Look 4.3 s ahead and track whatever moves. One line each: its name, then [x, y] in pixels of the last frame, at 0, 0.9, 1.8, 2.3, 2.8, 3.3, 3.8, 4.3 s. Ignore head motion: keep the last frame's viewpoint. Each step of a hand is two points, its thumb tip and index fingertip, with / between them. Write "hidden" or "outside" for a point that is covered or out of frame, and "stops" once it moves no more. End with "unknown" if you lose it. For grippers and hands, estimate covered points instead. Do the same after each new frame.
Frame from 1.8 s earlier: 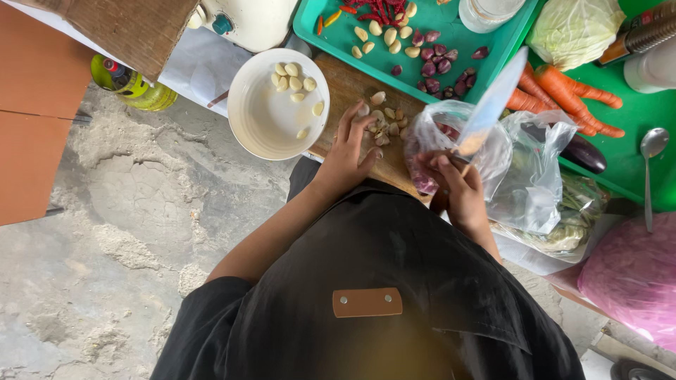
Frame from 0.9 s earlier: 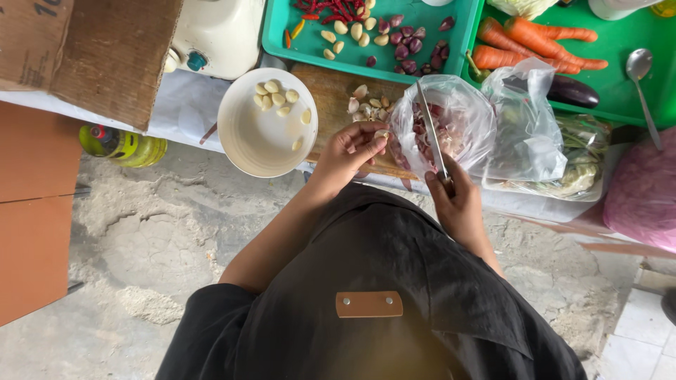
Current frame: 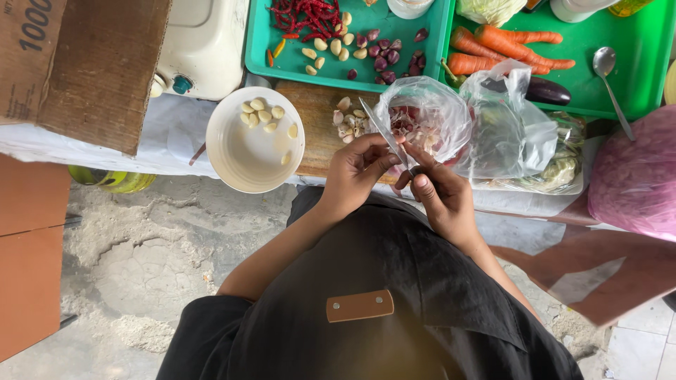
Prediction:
kitchen knife: [392, 142] [439, 135] [441, 136] [416, 134] [482, 164] [537, 205] [484, 141] [467, 151]
garlic clove: [395, 155] hidden hidden hidden hidden [475, 209] [442, 148] hidden
clear plastic bag of peels: [425, 120] [376, 132] [409, 151] [425, 134] [424, 138] [427, 144] [416, 143] [428, 143]
left hand: [394, 160]/[395, 142] [359, 129]/[352, 117] [391, 150]/[397, 145] [395, 170]/[400, 146] [405, 181]/[409, 129] [407, 186]/[407, 131] [388, 159]/[397, 121] [404, 165]/[416, 139]
right hand: [416, 177]/[408, 147] [449, 152]/[428, 144] [426, 160]/[423, 150] [406, 172]/[416, 150] [437, 187]/[454, 182] [485, 214]/[496, 207] [444, 149]/[453, 149] [432, 167]/[443, 163]

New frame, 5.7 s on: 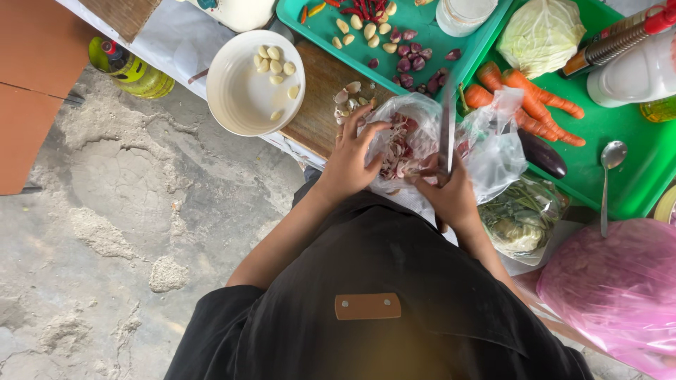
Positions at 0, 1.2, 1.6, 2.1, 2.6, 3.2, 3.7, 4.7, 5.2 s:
kitchen knife: [446, 148] [418, 131] [399, 139] [407, 129] [420, 135] [415, 183] [407, 184] [432, 146] [416, 142]
clear plastic bag of peels: [407, 146] [344, 264] stops
left hand: [382, 157]/[389, 127] [388, 142]/[399, 132] [394, 150]/[394, 138] [394, 151]/[395, 143] [394, 153]/[397, 142] [398, 203]/[407, 200] [390, 213]/[390, 203] [408, 206]/[413, 189] [405, 181]/[406, 167]
right hand: [413, 176]/[430, 163] [433, 157]/[425, 151] [412, 164]/[407, 142] [424, 161]/[410, 183] [441, 153]/[422, 182] [433, 201]/[423, 216] [413, 181]/[408, 177] [430, 166]/[421, 159] [424, 159]/[412, 149]

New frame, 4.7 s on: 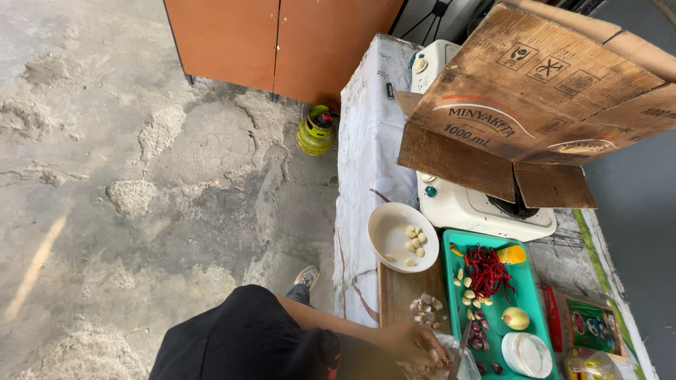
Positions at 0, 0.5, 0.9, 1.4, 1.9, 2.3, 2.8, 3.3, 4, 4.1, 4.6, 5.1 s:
kitchen knife: [461, 354] [454, 338] [455, 340] [461, 334] [457, 340] [465, 335] [479, 339] [476, 341] [471, 344] [471, 340] [481, 333] [477, 330]
left hand: [435, 362]/[444, 359] [447, 349]/[449, 342] [448, 345]/[449, 340] [453, 338]/[458, 336] [451, 340]/[458, 339] [451, 344]/[461, 344] [451, 367]/[450, 365] [450, 370]/[454, 365] [462, 359]/[462, 352] [463, 355]/[464, 347] [449, 333]/[467, 322] [466, 324]/[476, 312]
right hand: [450, 361]/[440, 349] [452, 352]/[442, 338] [458, 360]/[449, 342] [458, 365]/[455, 346] [453, 366]/[449, 348] [454, 360]/[450, 344] [461, 336]/[456, 325] [461, 337]/[454, 330] [463, 351]/[453, 348] [463, 351]/[452, 349] [480, 353]/[463, 349] [483, 350]/[484, 338]

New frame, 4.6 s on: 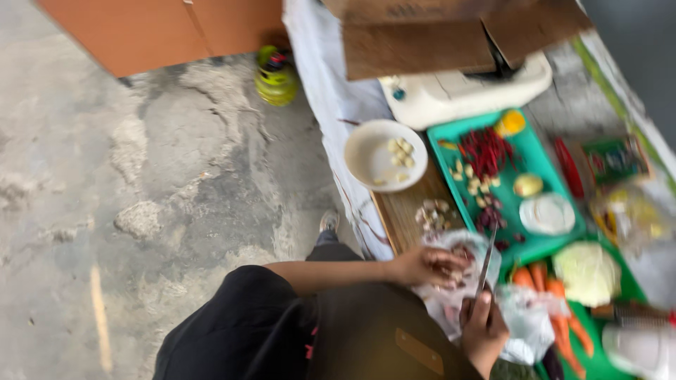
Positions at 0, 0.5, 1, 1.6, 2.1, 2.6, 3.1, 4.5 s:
kitchen knife: [485, 274] [478, 273] [472, 272] [500, 278] [479, 270] [493, 280] [501, 273] [475, 277]
left hand: [451, 284]/[467, 267] [464, 271]/[472, 255] [466, 274]/[477, 260] [469, 278]/[476, 266] [469, 274]/[476, 258] [470, 276]/[482, 265] [475, 274]/[481, 275] [466, 278]/[480, 272]
right hand: [487, 295]/[471, 295] [484, 294]/[486, 280] [475, 294]/[487, 280] [499, 298]/[494, 286] [480, 292]/[483, 279] [494, 300]/[482, 292] [498, 299]/[500, 289] [478, 300]/[475, 292]

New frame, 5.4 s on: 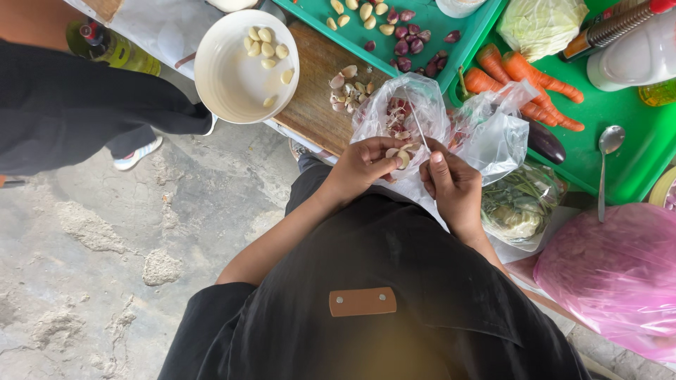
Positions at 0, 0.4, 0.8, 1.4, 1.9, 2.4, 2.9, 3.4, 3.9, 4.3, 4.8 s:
kitchen knife: [424, 139] [426, 137] [404, 150] [404, 141] [443, 115] [397, 162] [393, 154] [395, 157] [408, 148] [392, 156] [393, 143]
garlic clove: [397, 156] [394, 146] [397, 152] [398, 146] [392, 142] [393, 151] [393, 159] [395, 151] [395, 146] [399, 148] [391, 146]
left hand: [399, 159]/[406, 144] [390, 151]/[395, 132] [398, 162]/[396, 131] [390, 149]/[394, 137] [391, 154]/[391, 131] [391, 164]/[386, 138] [393, 164]/[387, 139] [393, 161]/[386, 136] [398, 160]/[390, 133] [391, 162]/[388, 136] [392, 157]/[384, 134]
right hand: [434, 154]/[423, 143] [434, 151]/[425, 140] [416, 165]/[413, 143] [424, 160]/[410, 164] [449, 148]/[438, 142] [417, 177]/[406, 170] [411, 175]/[407, 152] [415, 176]/[408, 162] [424, 164]/[411, 151] [407, 174]/[410, 147] [410, 168]/[409, 148]

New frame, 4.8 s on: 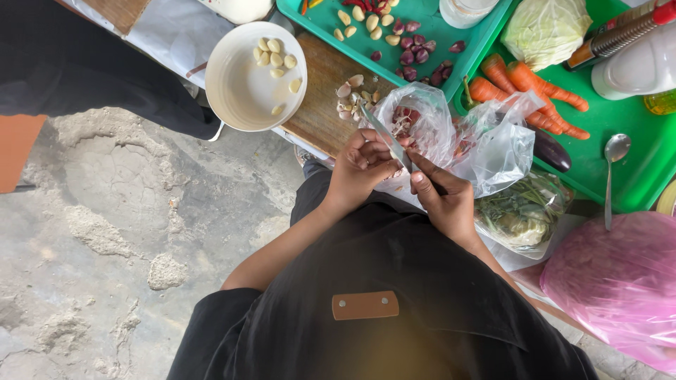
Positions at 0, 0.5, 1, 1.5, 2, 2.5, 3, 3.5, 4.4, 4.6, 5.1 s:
kitchen knife: [397, 151] [394, 164] [399, 156] [395, 160] [411, 162] [400, 161] [415, 160] [400, 161] [431, 142] [426, 142] [428, 149]
garlic clove: [395, 154] [403, 154] [402, 158] [404, 157] [408, 156] [411, 152] [405, 154] [391, 159] [249, 85] stops
left hand: [396, 165]/[388, 143] [394, 170]/[391, 141] [398, 170]/[392, 143] [394, 171]/[393, 141] [398, 168]/[392, 141] [391, 163]/[394, 138] [394, 163]/[400, 136] [392, 167]/[396, 134] [312, 137]/[320, 112] [328, 134]/[332, 108] [361, 99]/[370, 95]
right hand: [414, 176]/[413, 156] [411, 182]/[414, 156] [414, 177]/[414, 158] [408, 180]/[413, 156] [421, 176]/[417, 154] [416, 178]/[413, 155] [426, 170]/[418, 156] [418, 179]/[415, 162] [444, 165]/[436, 145] [438, 165]/[431, 146] [419, 178]/[423, 156]

